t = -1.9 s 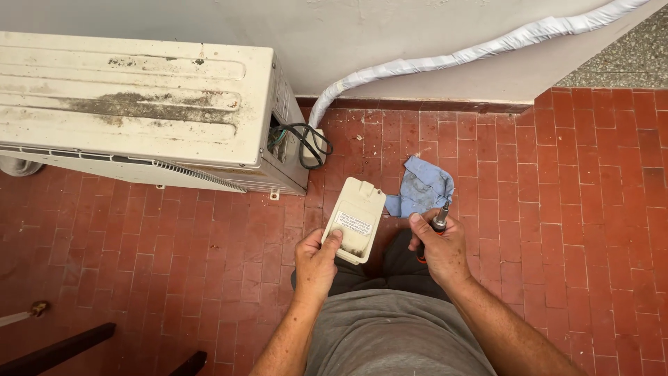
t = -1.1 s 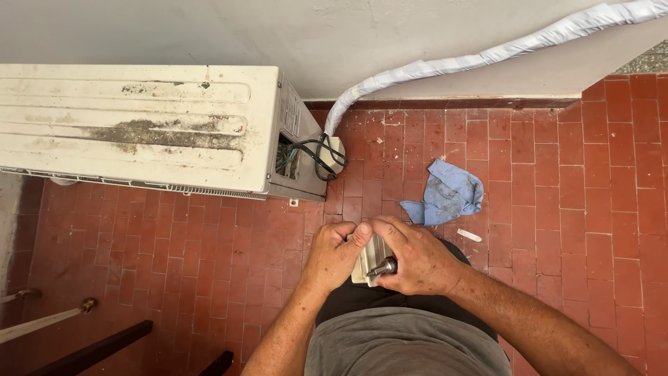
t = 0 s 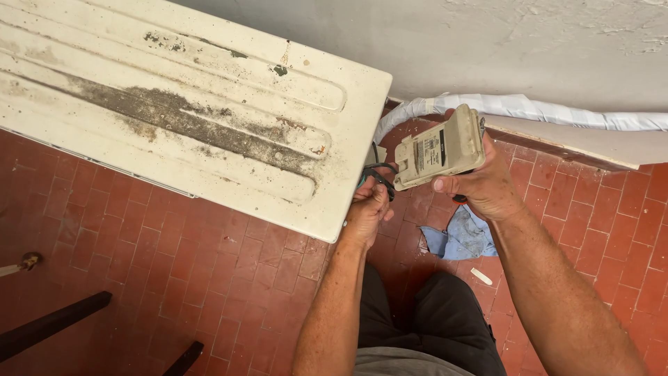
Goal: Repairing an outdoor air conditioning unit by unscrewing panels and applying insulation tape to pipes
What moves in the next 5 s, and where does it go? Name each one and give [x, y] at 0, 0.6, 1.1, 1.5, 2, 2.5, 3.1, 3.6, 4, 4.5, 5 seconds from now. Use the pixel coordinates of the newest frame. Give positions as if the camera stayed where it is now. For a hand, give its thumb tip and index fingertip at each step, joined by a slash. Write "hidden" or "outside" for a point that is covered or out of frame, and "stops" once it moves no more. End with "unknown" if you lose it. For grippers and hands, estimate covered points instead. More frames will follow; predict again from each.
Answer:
beige plastic terminal cover: [438, 149] [407, 172] [367, 180] [357, 187] [358, 184] [356, 189] [353, 187] [356, 185] [355, 184] [371, 172] [367, 182]
black and orange screwdriver: [475, 157] [434, 173] [388, 185] [377, 196] [380, 191] [387, 190] [377, 193] [375, 187] [372, 190] [374, 182] [385, 188]
black electrical cable: [380, 175] [372, 170] [376, 145] [379, 148] [387, 148] [387, 148] [390, 155] [396, 157] [404, 156] [412, 159] [406, 158]
left hand: [383, 181]/[388, 186] [370, 188]/[370, 194] [355, 196]/[360, 193] [358, 199]/[365, 197] [356, 197]/[368, 200] [351, 203]/[356, 215] [348, 204]/[359, 223] [361, 208]/[367, 225] [368, 208]/[378, 204] [385, 179]/[361, 139] [358, 162]/[365, 87]
right hand: [420, 182]/[442, 131] [382, 213]/[409, 147] [356, 213]/[381, 145] [351, 213]/[374, 151] [347, 212]/[372, 155] [359, 199]/[376, 162] [351, 203]/[367, 175] [343, 199]/[371, 168] [342, 197]/[369, 168] [365, 189]/[368, 164] [365, 197]/[371, 173]

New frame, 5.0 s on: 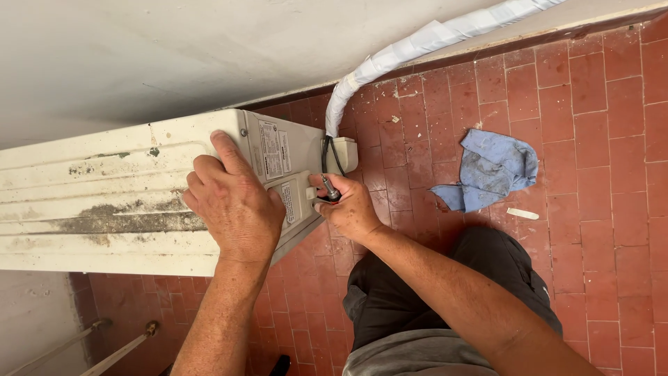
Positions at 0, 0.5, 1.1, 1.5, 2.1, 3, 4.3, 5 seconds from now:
beige plastic terminal cover: [293, 202] [286, 207] [283, 208] [283, 209] [281, 208] [303, 208] [305, 210] [308, 210]
black and orange screwdriver: [331, 191] [329, 201] [328, 197] [322, 207] [318, 206] [322, 202] [333, 208] [333, 189]
black electrical cable: [331, 157] [337, 163] [334, 162] [333, 164] [334, 163] [337, 160] [344, 170] [343, 158]
left hand: [265, 193]/[214, 137] [262, 199]/[213, 139] [262, 201]/[211, 141] [261, 199]/[209, 140] [264, 196]/[210, 141] [295, 192]/[291, 191] [283, 202]/[293, 198] [286, 205]/[292, 200]
right hand: [315, 208]/[309, 183] [312, 208]/[312, 197] [310, 210]/[306, 184] [304, 215]/[306, 184] [301, 211]/[303, 180] [301, 207]/[305, 178] [323, 212]/[315, 198] [325, 203]/[316, 195]

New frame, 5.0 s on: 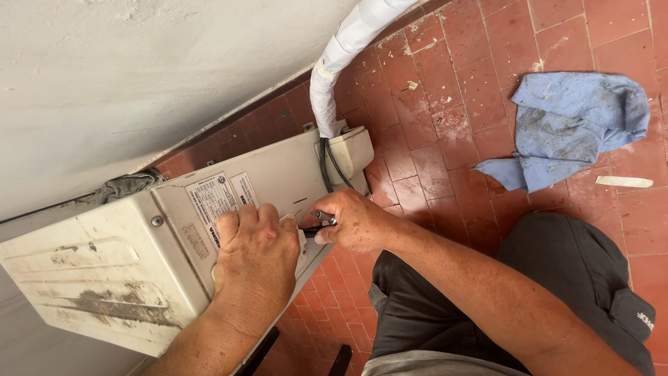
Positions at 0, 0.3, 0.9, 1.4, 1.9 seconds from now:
beige plastic terminal cover: [304, 249] [304, 252] [301, 251] [267, 269] [267, 269]
black and orange screwdriver: [327, 219] [325, 224] [314, 237] [310, 232] [317, 238]
black electrical cable: [333, 175] [334, 177] [330, 183] [306, 182] [308, 200]
left hand: [269, 255]/[277, 247] [271, 254]/[278, 246] [287, 245]/[281, 232] [127, 210]/[113, 214] [163, 209]/[158, 225]
right hand: [320, 240]/[306, 232] [313, 241]/[308, 237] [298, 259]/[293, 213] [291, 246]/[297, 229] [296, 247]/[295, 225]

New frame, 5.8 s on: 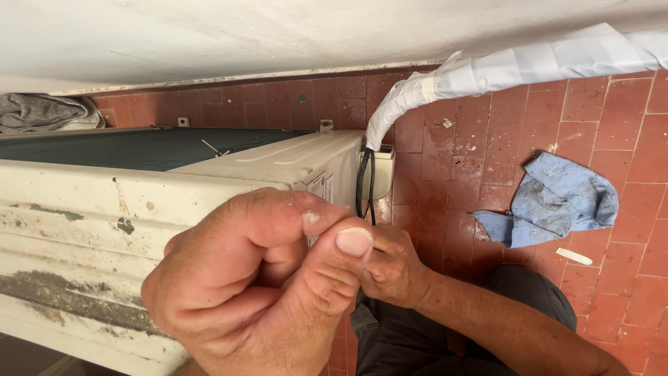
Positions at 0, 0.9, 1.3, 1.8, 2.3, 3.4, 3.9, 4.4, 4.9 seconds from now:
black and orange screwdriver: hidden [375, 236] [381, 236] [386, 242] [400, 240] [433, 334] [424, 330] [399, 300] [388, 295]
black electrical cable: [366, 190] [381, 211] [392, 218] [392, 228] [382, 241] [385, 257] stops
small metal screw: hidden hidden hidden hidden hidden [377, 291] [375, 296] [350, 275] [354, 290]
left hand: [358, 218]/[331, 221] [346, 207]/[326, 238] [388, 368]/[391, 370] [382, 315]/[385, 312] [378, 307]/[384, 300] [378, 292]/[382, 282] [369, 287]/[374, 273] [347, 267]/[351, 255] [355, 275]/[357, 259]
right hand: [355, 254]/[345, 245] [337, 268]/[358, 244] [340, 274]/[369, 251] [342, 274]/[376, 256] [359, 260]/[380, 239] [423, 342]/[417, 317] [410, 337]/[407, 311] [393, 309]/[387, 290] [382, 301]/[376, 287]

